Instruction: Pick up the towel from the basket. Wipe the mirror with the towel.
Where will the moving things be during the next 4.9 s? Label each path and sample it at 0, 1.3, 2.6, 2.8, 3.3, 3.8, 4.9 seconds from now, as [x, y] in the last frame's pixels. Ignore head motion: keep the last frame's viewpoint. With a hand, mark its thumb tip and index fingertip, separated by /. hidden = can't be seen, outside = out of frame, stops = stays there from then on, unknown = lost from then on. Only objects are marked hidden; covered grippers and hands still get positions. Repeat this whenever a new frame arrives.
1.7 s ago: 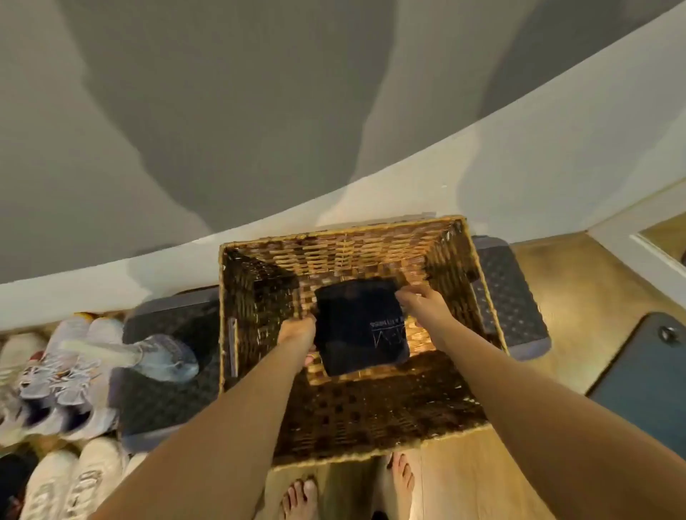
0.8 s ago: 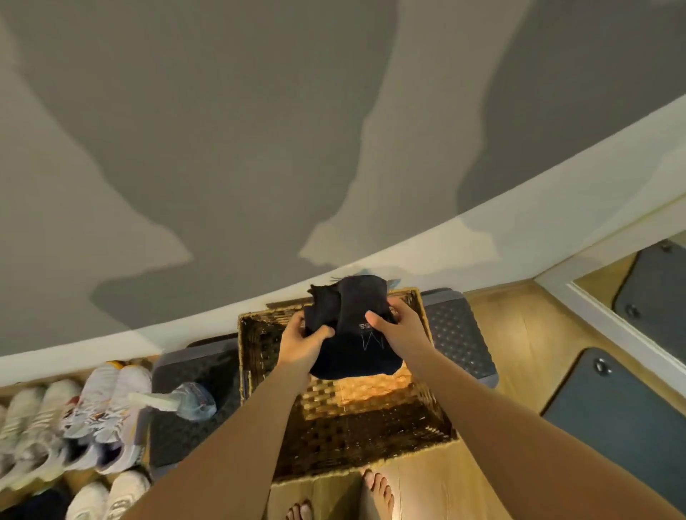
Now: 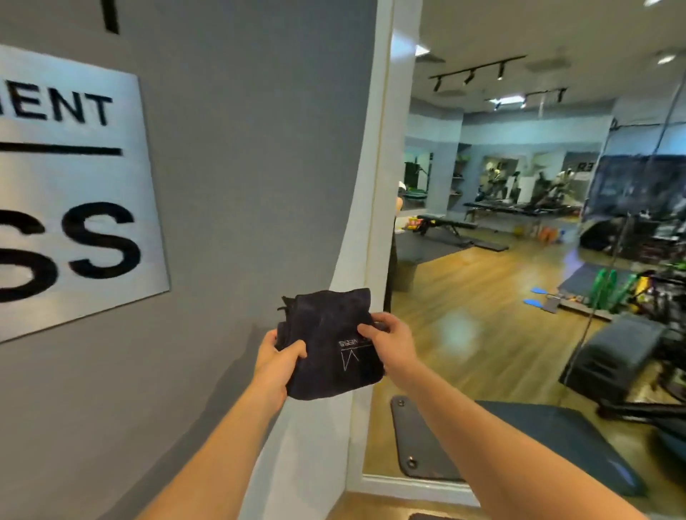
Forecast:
folded black towel: [330, 343] [430, 144] [433, 135] [432, 133] [443, 65] [453, 2] outside
left hand: [312, 352]/[306, 332] [415, 143]/[415, 125] [420, 143]/[424, 117] [421, 142]/[425, 116] [436, 68]/[437, 38] outside outside
right hand: [368, 325]/[369, 319] [441, 149]/[447, 137] [424, 149]/[438, 122] [425, 145]/[437, 118] [440, 71]/[449, 42] [452, 3]/outside outside

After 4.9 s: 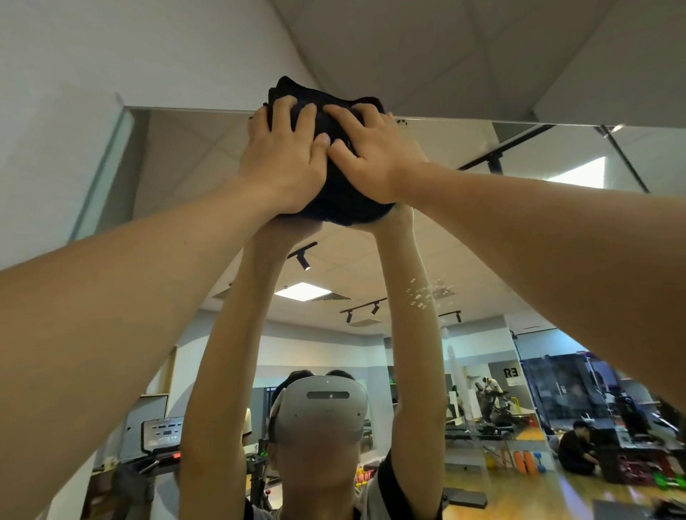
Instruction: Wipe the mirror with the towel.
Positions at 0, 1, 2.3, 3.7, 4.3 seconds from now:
folded black towel: [330, 152] [518, 156] [608, 200] [390, 188] [262, 190]
left hand: [320, 137]/[306, 110] [528, 140]/[496, 114] [616, 197]/[589, 159] [378, 182]/[361, 141] [238, 182]/[229, 139]
right hand: [331, 137]/[333, 106] [540, 143]/[513, 118] [622, 198]/[607, 161] [394, 183]/[393, 139] [251, 180]/[264, 137]

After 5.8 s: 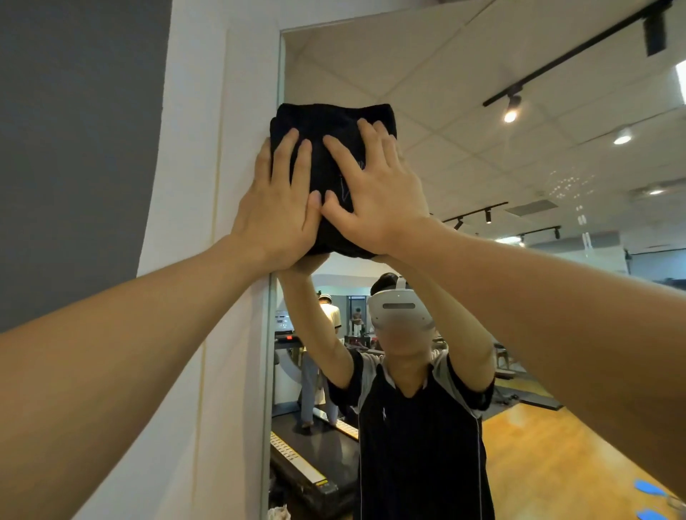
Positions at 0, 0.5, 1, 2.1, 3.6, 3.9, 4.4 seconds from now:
folded black towel: [331, 179] [376, 180] [503, 167] outside outside [636, 112] [579, 197]
left hand: [317, 188]/[299, 141] [374, 189]/[349, 142] [501, 179]/[473, 130] outside outside/[679, 35] [624, 120]/[602, 66] [569, 216]/[545, 159]
right hand: [327, 190]/[335, 137] [386, 190]/[388, 136] [516, 177]/[513, 121] outside outside [645, 119]/[650, 62] [594, 216]/[596, 155]

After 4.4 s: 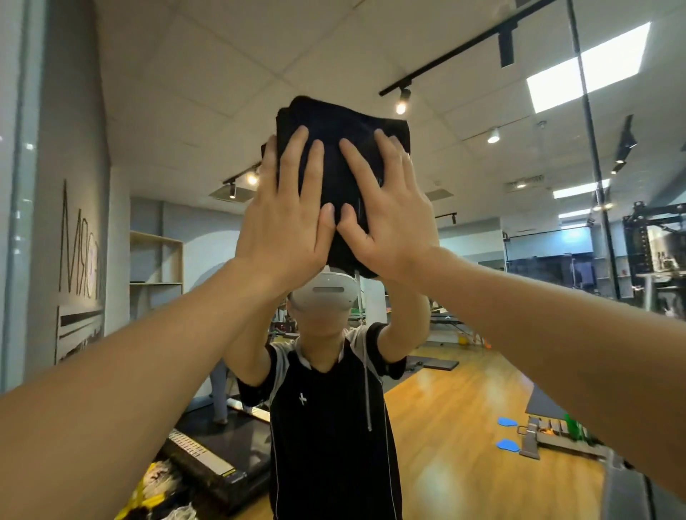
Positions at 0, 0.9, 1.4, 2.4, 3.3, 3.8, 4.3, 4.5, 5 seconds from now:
folded black towel: [337, 184] [213, 235] [74, 242] [276, 280] [560, 292] [566, 228] [465, 145] [403, 152] [365, 220]
left hand: [326, 202]/[308, 146] [189, 261]/[174, 197] [42, 263]/[31, 198] [277, 308]/[247, 249] [573, 315]/[540, 259] [573, 246]/[546, 193] [446, 154]/[431, 97] [387, 168]/[372, 110] [351, 247]/[330, 186]
right hand: [344, 203]/[353, 146] [204, 262]/[222, 199] [57, 266]/[82, 196] [289, 304]/[287, 235] [586, 308]/[573, 249] [582, 243]/[576, 189] [460, 157]/[469, 99] [403, 167]/[409, 110] [371, 243]/[371, 184]

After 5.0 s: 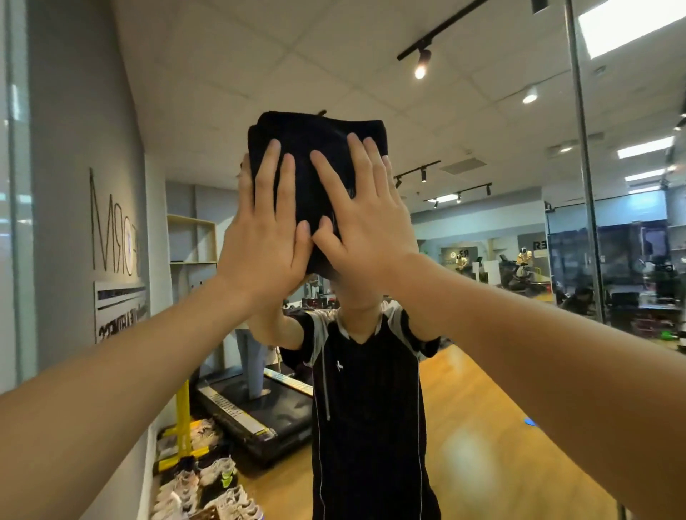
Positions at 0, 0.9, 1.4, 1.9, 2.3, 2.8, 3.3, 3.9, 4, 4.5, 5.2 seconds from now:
folded black towel: [317, 193] [414, 348] [565, 351] [540, 358] [417, 368] [211, 382] [77, 387] [71, 304] [68, 279] [71, 126] [72, 312]
left hand: [304, 220]/[282, 160] [426, 379]/[395, 317] [575, 379]/[543, 314] [526, 389]/[505, 321] [390, 400]/[379, 333] [195, 415]/[182, 349] [54, 421]/[41, 358] [52, 329]/[42, 266] [49, 302]/[40, 241] [39, 130]/[30, 76] [57, 337]/[37, 278]
right hand: [321, 215]/[324, 156] [443, 374]/[435, 307] [589, 371]/[581, 304] [538, 382]/[541, 315] [405, 395]/[415, 328] [201, 413]/[215, 342] [55, 422]/[70, 349] [50, 325]/[61, 258] [44, 299]/[58, 232] [55, 118]/[59, 62] [53, 331]/[67, 269]

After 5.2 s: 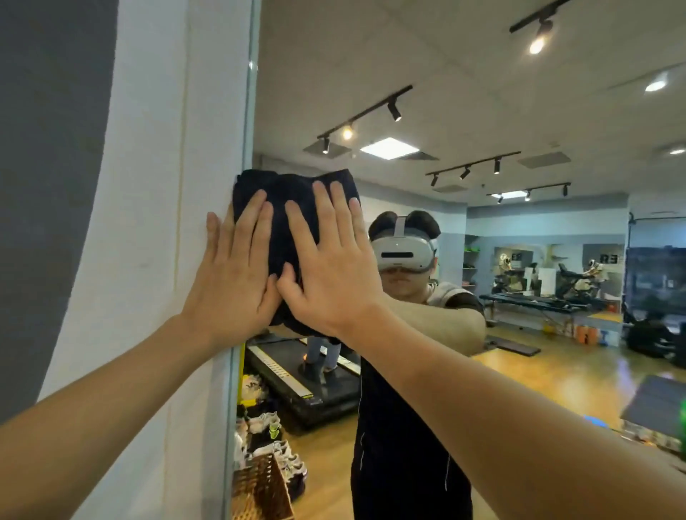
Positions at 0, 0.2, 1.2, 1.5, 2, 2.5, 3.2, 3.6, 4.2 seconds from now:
folded black towel: [296, 247] [287, 312] [350, 402] [422, 417] [568, 442] outside outside outside outside
left hand: [282, 268]/[265, 209] [271, 340]/[258, 278] [351, 426]/[329, 361] [434, 442]/[403, 378] [580, 470]/[545, 399] outside outside outside outside/[532, 511]
right hand: [286, 262]/[297, 204] [277, 333]/[292, 273] [352, 418]/[368, 360] [432, 436]/[445, 376] [587, 465]/[589, 399] outside outside outside outside/[557, 499]

